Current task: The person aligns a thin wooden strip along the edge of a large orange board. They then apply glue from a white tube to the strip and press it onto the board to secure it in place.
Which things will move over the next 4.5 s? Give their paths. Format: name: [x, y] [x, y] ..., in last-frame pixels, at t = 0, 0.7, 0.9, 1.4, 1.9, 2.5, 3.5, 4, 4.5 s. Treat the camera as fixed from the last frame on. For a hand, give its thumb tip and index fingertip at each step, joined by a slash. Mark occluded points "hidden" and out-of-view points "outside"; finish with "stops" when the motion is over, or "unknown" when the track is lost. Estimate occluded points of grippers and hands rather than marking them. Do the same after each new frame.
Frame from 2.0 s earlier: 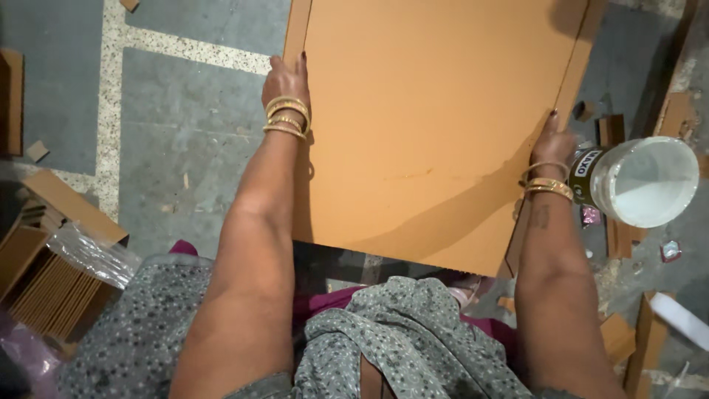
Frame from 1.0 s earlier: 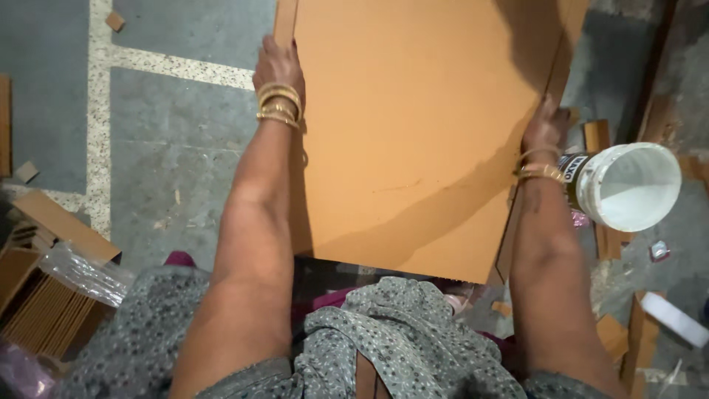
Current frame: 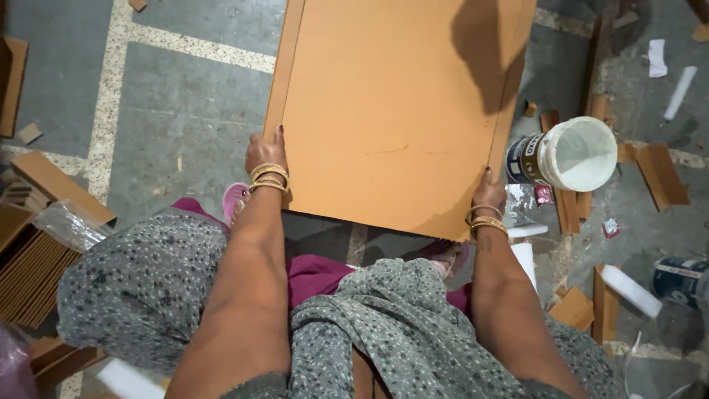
large orange cardboard board: [397, 100] [409, 95] [413, 94] [409, 90] [409, 106] [408, 96] [391, 114] stops
left hand: [281, 126]/[262, 142] [289, 122]/[270, 133] [289, 120]/[270, 132] [284, 104]/[265, 116] [285, 90]/[267, 101] [284, 68]/[266, 82] [286, 43]/[268, 53] [289, 18]/[269, 27] outside/[277, 5]
right hand: [487, 167]/[488, 182] [493, 167]/[492, 186] [496, 162]/[503, 178] [497, 150]/[498, 173] [502, 135]/[501, 157] [503, 118]/[500, 145] [509, 107]/[520, 130] [507, 76]/[504, 105] [511, 79]/[507, 93]

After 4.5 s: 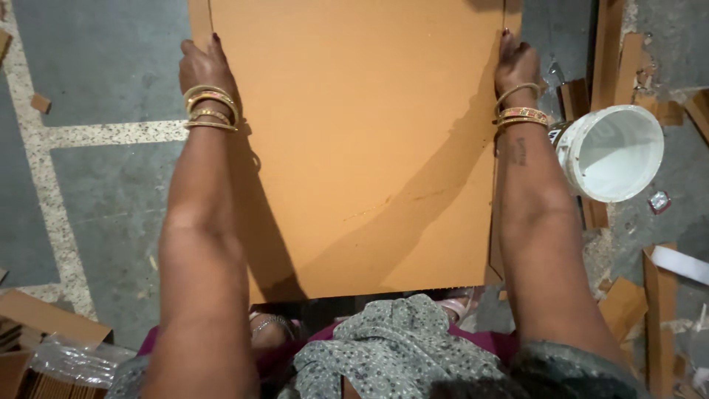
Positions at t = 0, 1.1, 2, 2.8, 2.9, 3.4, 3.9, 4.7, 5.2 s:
large orange cardboard board: [363, 127] [371, 143] [365, 124] [356, 122] [357, 126] [355, 144] [361, 131] [363, 119] [393, 124]
left hand: [212, 37]/[197, 50] [225, 179]/[214, 191] [184, 63]/[186, 81] [199, 108]/[182, 99] [204, 129]/[183, 120] [226, 188]/[218, 195] [220, 164]/[221, 175] [208, 86]/[211, 104] [223, 28]/[222, 46]
right hand: [506, 37]/[505, 54] [495, 176]/[501, 184] [499, 67]/[513, 91] [489, 93]/[502, 98] [488, 113]/[497, 125] [484, 181]/[490, 190] [494, 138]/[501, 154] [511, 55]/[502, 85] [542, 19]/[529, 53]

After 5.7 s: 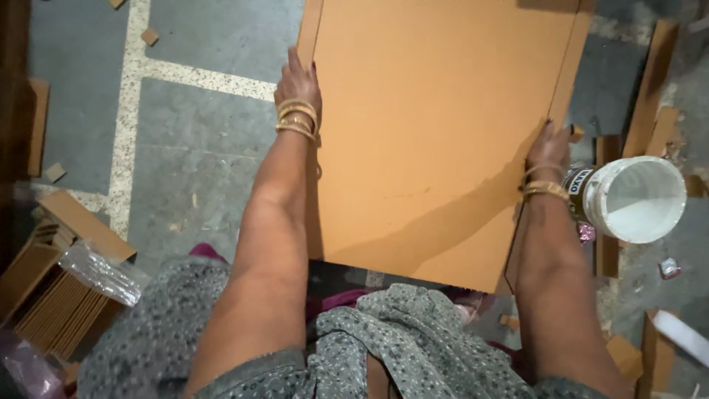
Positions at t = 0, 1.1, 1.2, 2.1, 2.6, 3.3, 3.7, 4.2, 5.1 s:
large orange cardboard board: [430, 131] [414, 98] [412, 93] [420, 79] [424, 76] [415, 97] [411, 78] [415, 100] [437, 119]
left hand: [313, 65]/[292, 47] [296, 136]/[278, 147] [295, 122]/[277, 135] [313, 43]/[294, 54] [323, 10]/[306, 21] [307, 67]/[292, 81] [298, 104]/[279, 117] [303, 89]/[287, 102] [331, 17]/[312, 14]
right hand: [550, 122]/[554, 135] [517, 162]/[526, 178] [517, 147]/[523, 166] [531, 66]/[533, 94] [539, 46]/[543, 72] [526, 108]/[530, 131] [518, 135]/[527, 151] [532, 118]/[533, 142] [571, 75]/[565, 100]

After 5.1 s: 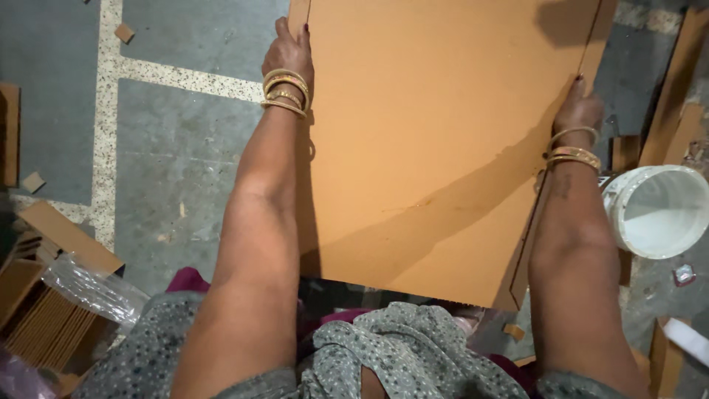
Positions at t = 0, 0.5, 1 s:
large orange cardboard board: [430, 133] [414, 129] [417, 129]
left hand: [304, 28]/[284, 23] [283, 124]/[267, 131] [287, 170]/[270, 185]
right hand: [580, 77]/[573, 103] [538, 150]/[540, 164] [532, 197]/[532, 218]

